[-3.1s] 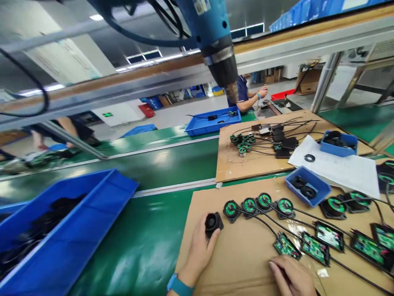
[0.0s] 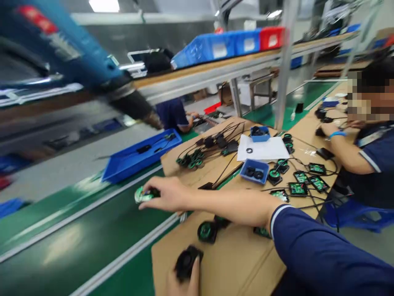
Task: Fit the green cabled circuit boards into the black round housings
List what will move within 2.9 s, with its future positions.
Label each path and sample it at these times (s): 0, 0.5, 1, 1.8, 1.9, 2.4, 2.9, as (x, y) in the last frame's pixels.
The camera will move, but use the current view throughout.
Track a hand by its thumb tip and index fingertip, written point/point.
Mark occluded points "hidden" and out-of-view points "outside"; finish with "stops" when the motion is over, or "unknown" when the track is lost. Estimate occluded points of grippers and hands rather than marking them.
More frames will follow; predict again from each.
black round housing: hidden outside (174, 270) (182, 268) (184, 265) (187, 263) (189, 264)
green cabled circuit board with metal cylinder: (145, 195) (147, 273) (193, 246) (192, 255) (192, 260) stops
right hand: (140, 209)/(146, 193) outside/(148, 246) (191, 261)/(190, 236) (192, 266)/(187, 248) (192, 268)/(186, 252) (190, 277)/(188, 255) (187, 286)/(185, 259)

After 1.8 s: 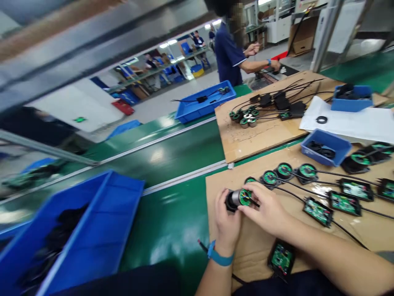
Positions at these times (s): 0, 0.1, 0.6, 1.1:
right hand: (243, 205)/(241, 190) (242, 207)/(240, 193) (237, 211)/(238, 195) (235, 215)/(235, 197)

